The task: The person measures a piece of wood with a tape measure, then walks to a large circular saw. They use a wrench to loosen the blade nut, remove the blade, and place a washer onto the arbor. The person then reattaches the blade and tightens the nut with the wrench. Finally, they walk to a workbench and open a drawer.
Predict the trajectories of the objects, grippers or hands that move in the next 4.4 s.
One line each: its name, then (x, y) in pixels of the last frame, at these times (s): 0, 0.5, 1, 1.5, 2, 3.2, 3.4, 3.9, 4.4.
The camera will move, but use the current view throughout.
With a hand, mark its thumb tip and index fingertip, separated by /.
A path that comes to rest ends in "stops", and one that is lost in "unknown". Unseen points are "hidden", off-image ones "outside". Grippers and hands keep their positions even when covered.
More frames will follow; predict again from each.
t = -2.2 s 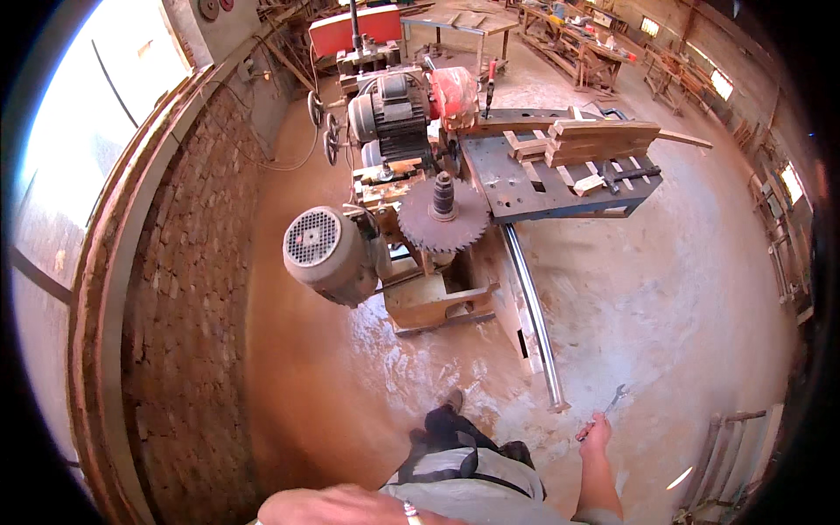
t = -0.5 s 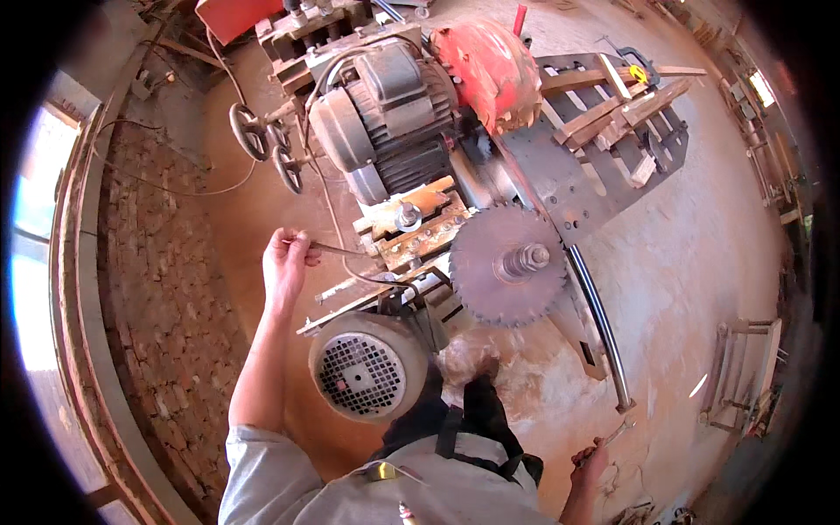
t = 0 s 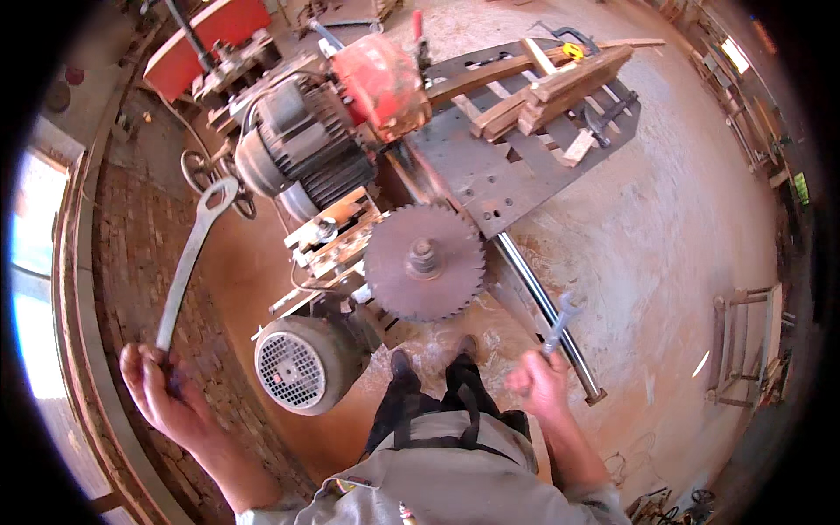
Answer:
open-end steel wrench: (555, 335) (506, 268) (480, 287) (532, 277) (504, 328) (465, 276) (451, 284) (445, 283) (408, 288)
long flat ring wrench: (189, 262) (533, 302) (477, 301) (434, 291) (434, 291) (437, 293) (438, 297) (432, 297) (479, 265)
left hand: (152, 359)/(134, 343) (399, 386)/(403, 348) (434, 359)/(441, 362) (422, 351)/(427, 356) (427, 348)/(435, 351) (449, 346)/(457, 348) (453, 346)/(459, 346) (452, 343)/(454, 345) (540, 284)/(543, 275)
right hand: (528, 353)/(529, 369) (468, 290)/(470, 313) (463, 307)/(461, 327) (521, 279)/(515, 276) (516, 359)/(482, 309) (473, 281)/(464, 292) (459, 292)/(449, 301) (449, 298)/(460, 324) (397, 279)/(391, 316)

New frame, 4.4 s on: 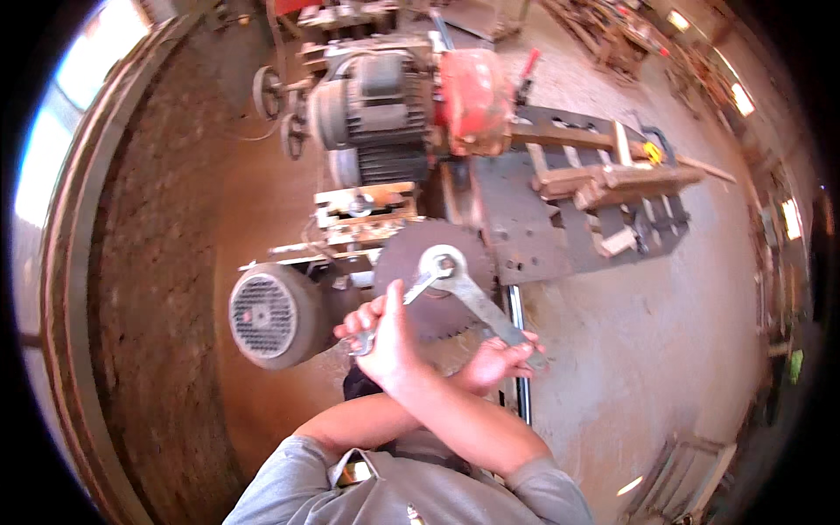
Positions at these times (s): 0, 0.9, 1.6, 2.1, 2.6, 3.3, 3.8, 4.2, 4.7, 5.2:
open-end steel wrench: (409, 295) (276, 310) (257, 333) (244, 318) stops
long flat ring wrench: (480, 304) (247, 327) (256, 305) stops
left hand: (527, 346)/(533, 340) (272, 369)/(281, 374) (238, 354)/(236, 348) (419, 282)/(446, 265) (417, 273)/(415, 255) (436, 274)/(432, 257) (450, 284)/(442, 256) (443, 279)/(437, 262) (442, 282)/(432, 260) (435, 284)/(430, 259)
right hand: (402, 282)/(381, 313) (280, 326)/(289, 329) (287, 345)/(290, 339) (662, 514)/outside (674, 523)/(690, 524) (592, 433)/(582, 431) (580, 439)/(573, 442) (584, 429)/(576, 431) (577, 423)/(571, 425) (578, 421)/(574, 425)

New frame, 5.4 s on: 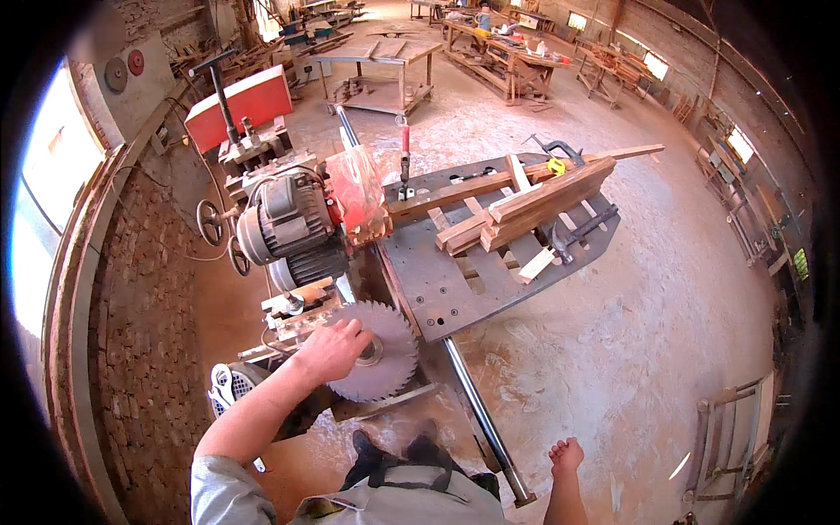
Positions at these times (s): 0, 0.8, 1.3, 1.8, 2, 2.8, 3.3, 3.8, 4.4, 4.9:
dark steel hex nut: (360, 341) (366, 341) (368, 337) (368, 339) (333, 318) (250, 396) stops
left hand: (362, 350)/(357, 330) (368, 353)/(362, 332) (362, 345)/(360, 330) (367, 345)/(362, 330) (345, 325)/(331, 312) (255, 405)/(247, 389) (331, 376)/(314, 346) (320, 357)/(314, 351) (319, 350)/(320, 353) (299, 317)/(303, 319)
right hand: (570, 440)/(568, 444) (575, 433)/(571, 435) (581, 410)/(574, 411) (553, 468)/(472, 457) (575, 471)/(437, 483) (426, 401)/(381, 392) (409, 360)/(407, 357) (414, 337)/(424, 331) (411, 329)/(421, 330) (423, 305)/(415, 310)

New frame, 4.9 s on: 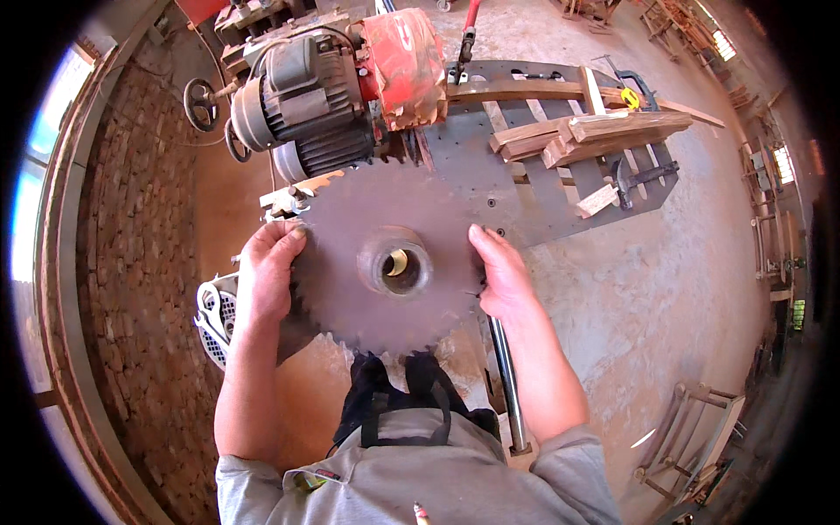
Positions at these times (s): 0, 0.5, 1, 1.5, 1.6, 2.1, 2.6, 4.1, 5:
circular saw blade with spacer sleeve: (391, 260) (524, 307) (561, 324) (553, 323) (551, 322) (544, 320) (540, 321) (534, 315) (532, 309)
left hand: (301, 232)/(307, 233) (347, 241)/(336, 219) (386, 289)/(368, 246) (379, 283)/(368, 254) (379, 283)/(370, 252) (376, 283)/(375, 251) (376, 283)/(378, 249) (361, 279)/(369, 253) (363, 272)/(367, 262)
right hand: (473, 227)/(458, 230) (602, 302)/(585, 289) (620, 335)/(607, 324) (612, 332)/(599, 320) (611, 332)/(598, 320) (605, 329)/(593, 319) (601, 330)/(589, 318) (595, 323)/(582, 312) (592, 316)/(578, 304)

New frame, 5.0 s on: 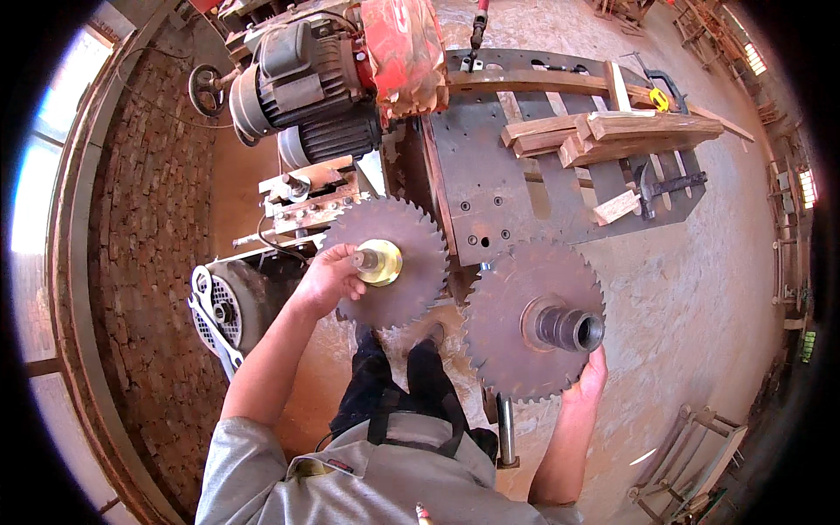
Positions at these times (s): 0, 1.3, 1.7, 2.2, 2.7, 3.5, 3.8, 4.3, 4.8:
circular saw blade with spacer sleeve: (535, 320) (491, 307) (381, 276) (361, 262) (372, 265) stops
brass washer: (378, 262) (304, 267) (268, 287) (276, 264) (301, 259) (310, 252) (316, 252) (290, 256) (328, 308)
left hand: (357, 266)/(363, 256) (283, 259)/(303, 263) (246, 274)/(261, 285) (257, 258)/(270, 259) (284, 258)/(297, 261) (297, 252)/(308, 254) (303, 253)/(313, 255) (279, 255)/(291, 254) (317, 311)/(324, 297)
right hand: (598, 335)/(585, 320) (573, 310)/(556, 296) (491, 258)/(470, 247) (450, 239)/(435, 237) (452, 245)/(438, 243) (450, 244)/(438, 243) (449, 244)/(438, 245) (467, 255)/(491, 231) (388, 289)/(405, 234)

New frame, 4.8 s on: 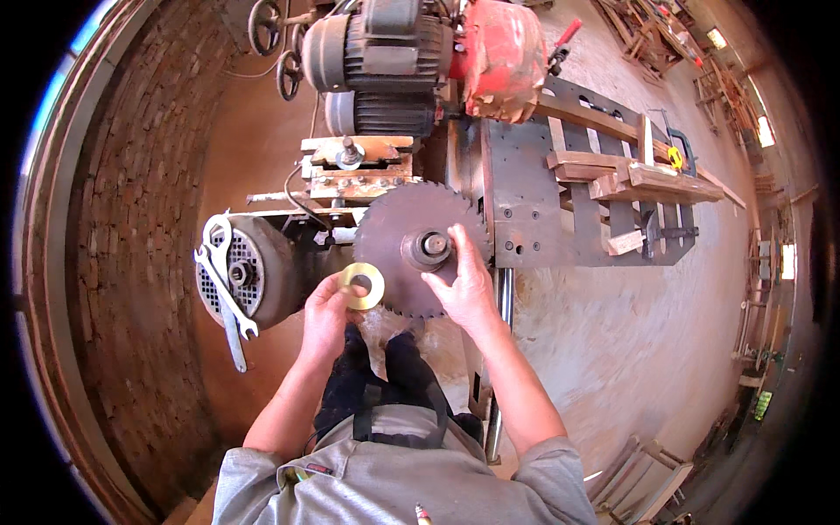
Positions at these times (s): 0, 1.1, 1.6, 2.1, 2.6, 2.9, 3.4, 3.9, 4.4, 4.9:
brass washer: (360, 286) (413, 340) (377, 278) (350, 151) (350, 157) (346, 156) (346, 156) (346, 156) (365, 159) (364, 157)
left hand: (348, 288)/(356, 274) (393, 339)/(392, 341) (349, 268)/(353, 274) (334, 155)/(331, 157) (333, 156)/(328, 157) (313, 143)/(295, 132) (213, 306)/(202, 294) (295, 194)/(292, 178) (344, 167)/(342, 161) (350, 166)/(354, 167)
right hand: (429, 277)/(460, 226) (426, 334)/(423, 340) (438, 327)/(434, 335) (472, 340)/(464, 351) (466, 338)/(459, 350) (458, 341)/(453, 353) (337, 343)/(333, 339) (374, 166)/(376, 166) (376, 165)/(375, 162) (375, 161)/(367, 160)

